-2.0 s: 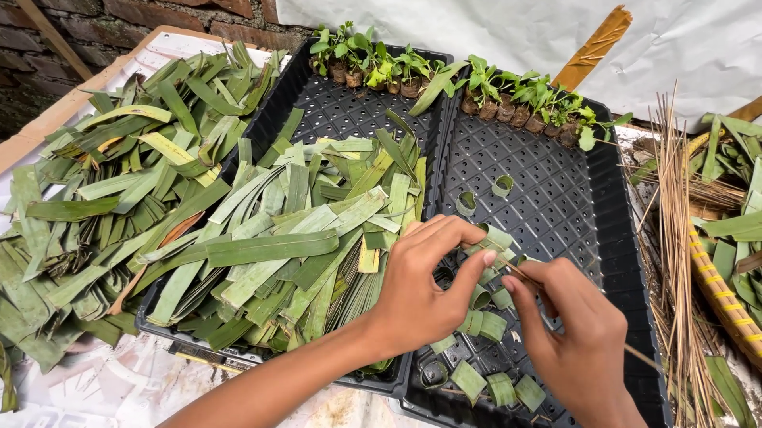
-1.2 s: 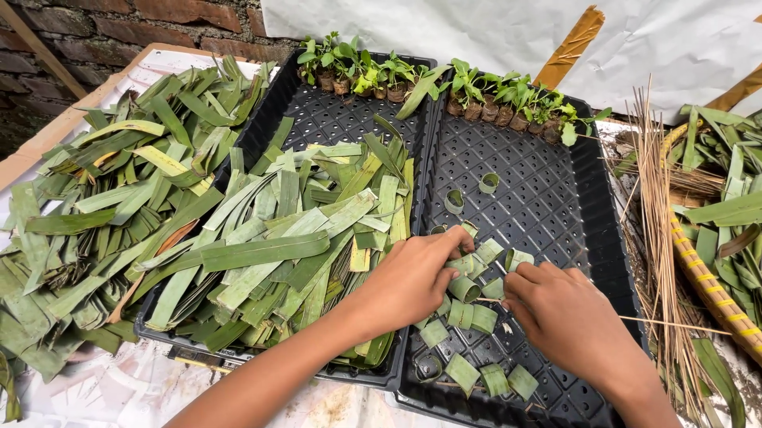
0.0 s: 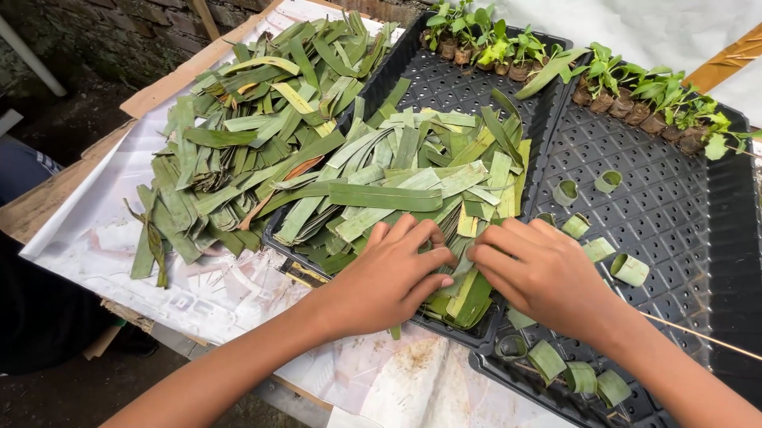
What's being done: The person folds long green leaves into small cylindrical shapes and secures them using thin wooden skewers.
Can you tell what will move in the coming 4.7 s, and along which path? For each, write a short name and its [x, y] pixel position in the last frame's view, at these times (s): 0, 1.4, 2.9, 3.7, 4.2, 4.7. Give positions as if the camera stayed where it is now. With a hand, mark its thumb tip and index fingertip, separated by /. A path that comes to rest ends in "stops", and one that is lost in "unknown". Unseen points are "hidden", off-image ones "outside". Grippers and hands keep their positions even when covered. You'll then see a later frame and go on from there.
thin wooden skewer: [657, 319] [657, 319] [657, 319] [657, 319] [657, 319] [748, 341]
green leaf strip: hidden [619, 274] [613, 283] [631, 275] [661, 272] [626, 243]
left hand: [449, 278]/[446, 273] [642, 229]/[633, 207] [613, 262]/[630, 268] [619, 262]/[638, 258] [647, 286]/[652, 275] [614, 250]/[613, 248]
right hand: [477, 263]/[483, 263] [625, 255]/[624, 243] [633, 287]/[642, 269] [625, 296]/[650, 296] [651, 289]/[658, 296] [605, 309]/[632, 295]

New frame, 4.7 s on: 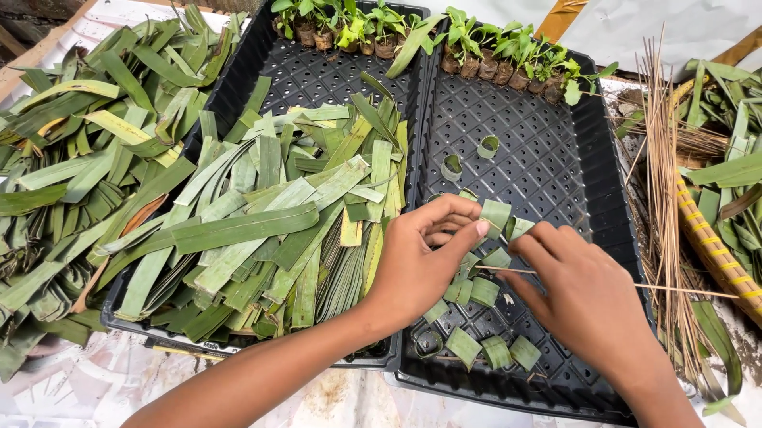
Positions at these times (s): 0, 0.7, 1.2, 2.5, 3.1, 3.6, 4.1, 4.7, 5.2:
thin wooden skewer: [613, 282] [628, 300] [625, 311] [612, 303] [614, 313] [611, 308] [609, 309] [594, 312] [618, 291]
green leaf strip: [494, 216] [497, 217] [494, 221] [495, 240] [489, 242] [492, 244] [497, 243] [483, 236] [477, 226]
left hand: [485, 227]/[485, 224] [492, 227]/[492, 221] [493, 240]/[495, 228] [494, 237]/[499, 244] [486, 230]/[487, 242] [494, 250]/[496, 251] [496, 252]/[496, 250] [493, 240]/[494, 243] [473, 222]/[474, 229]
right hand: [500, 278]/[521, 258] [527, 252]/[517, 242] [517, 253]/[509, 245] [531, 254]/[524, 263] [519, 250]/[513, 264] [516, 253]/[511, 264] [520, 254]/[515, 267] [515, 259]/[519, 279] [517, 253]/[523, 261]

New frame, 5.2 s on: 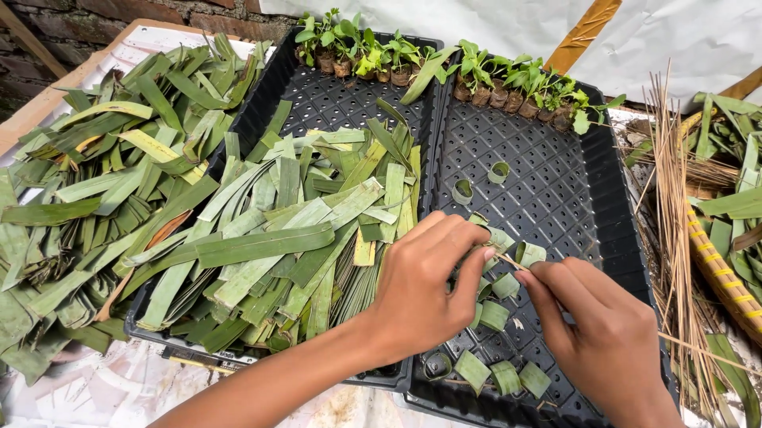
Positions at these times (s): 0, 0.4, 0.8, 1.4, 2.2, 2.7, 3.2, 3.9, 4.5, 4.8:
thin wooden skewer: [625, 320] [661, 301] [649, 317] [643, 340] [620, 322] hidden hidden [649, 354] stops
green leaf strip: [488, 252] [503, 260] [524, 269] [527, 280] [508, 271] [472, 279] hidden hidden hidden hidden
left hand: [483, 247]/[485, 254] [509, 270]/[507, 281] [511, 272]/[519, 260] [519, 281]/[521, 256] [482, 253]/[483, 243] [454, 256]/[462, 261] [342, 326]/[331, 302] [327, 330]/[338, 310] [331, 328]/[336, 308] [332, 324]/[339, 298]
right hand: [526, 278]/[532, 286] [585, 266]/[581, 273] [543, 281]/[541, 257] [529, 271]/[523, 267] [527, 274]/[548, 286] [500, 307]/[503, 285] [394, 307]/[386, 292] [365, 318]/[371, 313] [353, 323]/[358, 317] [366, 326]/[363, 317]

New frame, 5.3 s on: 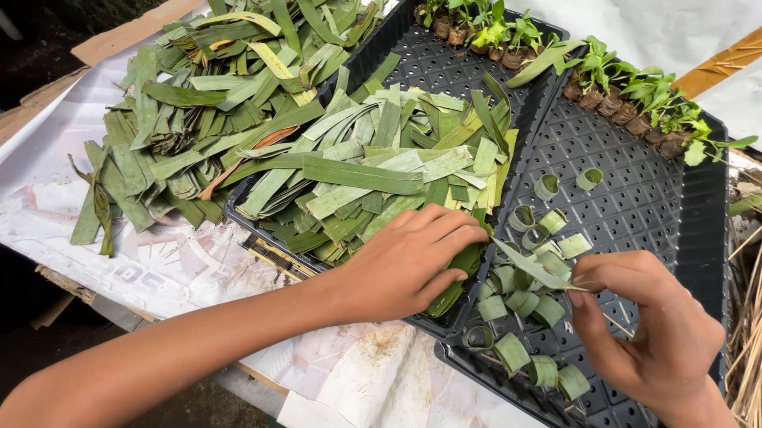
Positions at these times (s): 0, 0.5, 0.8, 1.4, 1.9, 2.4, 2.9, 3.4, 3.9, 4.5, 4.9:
green leaf strip: [533, 266] [634, 261] [622, 288] [589, 287] [576, 276] [587, 271] [570, 288] [578, 276] [578, 272] [601, 281] [620, 275]
left hand: [461, 275]/[483, 240] [582, 221]/[578, 220] [659, 246]/[641, 245] [580, 291]/[585, 296] [580, 272]/[586, 279] [578, 275]/[592, 269] [571, 268]/[591, 283] [568, 260]/[600, 259] [561, 259]/[595, 256] [586, 279]/[614, 264] [610, 293]/[614, 278]
right hand: [577, 296]/[584, 281] [693, 333]/[684, 328] [559, 358]/[534, 360] [630, 276]/[649, 254] [620, 291]/[619, 279] [603, 299]/[597, 280] [593, 299]/[605, 280] [549, 315]/[579, 283] [570, 312]/[588, 292] [601, 294]/[593, 295] [617, 291]/[616, 297]

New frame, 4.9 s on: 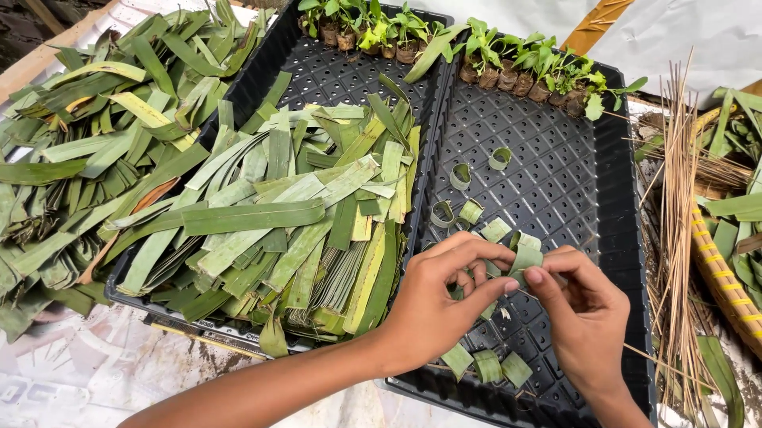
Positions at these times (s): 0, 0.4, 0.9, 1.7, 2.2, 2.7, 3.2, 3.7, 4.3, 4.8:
thin wooden skewer: [626, 347] [626, 347] [626, 347] [598, 366] [618, 330] [613, 340] [619, 344] [622, 354] [630, 353] [621, 347]
green leaf strip: [525, 259] [522, 254] [502, 236] [500, 243] [490, 251] [495, 255] [500, 250] [506, 260] [518, 265] [498, 266]
left hand: [514, 283]/[516, 266] [507, 280]/[513, 268] [490, 252]/[493, 246] [486, 256]/[490, 249] [485, 256]/[484, 255] [491, 269]/[486, 261] [494, 271]/[492, 265] [499, 283]/[498, 272] [506, 279]/[508, 273] [493, 255]/[496, 273]
right hand: [529, 273]/[531, 279] [522, 277]/[524, 282] [502, 285]/[532, 276] [484, 302]/[491, 309] [523, 282]/[513, 265] [517, 290]/[501, 274] [519, 289]/[509, 270] [518, 297]/[503, 282] [521, 293]/[506, 300] [512, 289]/[499, 292]

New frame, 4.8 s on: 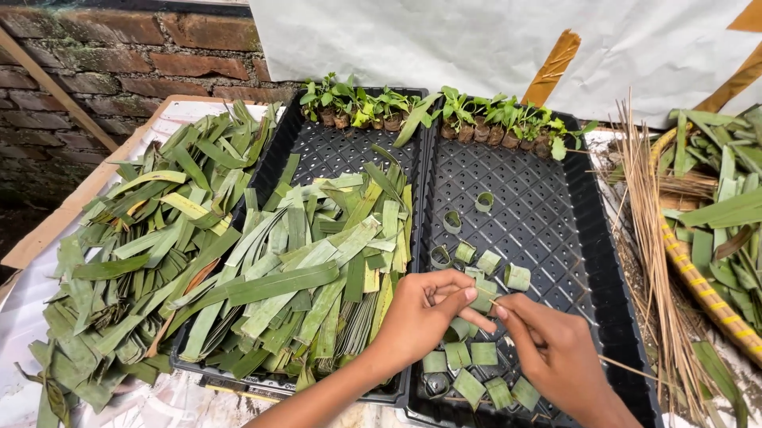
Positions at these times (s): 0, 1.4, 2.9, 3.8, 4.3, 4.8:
thin wooden skewer: [599, 357] [651, 378] [620, 357] [562, 345] stops
green leaf strip: [482, 298] [519, 301] [472, 294] hidden hidden hidden
left hand: [477, 289]/[481, 304] [506, 309]/[519, 298] [471, 299]/[469, 292] [379, 322]/[387, 311] [339, 343]/[340, 330] [335, 351]/[338, 335]
right hand: [501, 316]/[492, 319] [539, 306]/[523, 320] [521, 321]/[525, 328] [444, 353]/[443, 336] [381, 348]/[385, 326] [352, 343]/[358, 347]

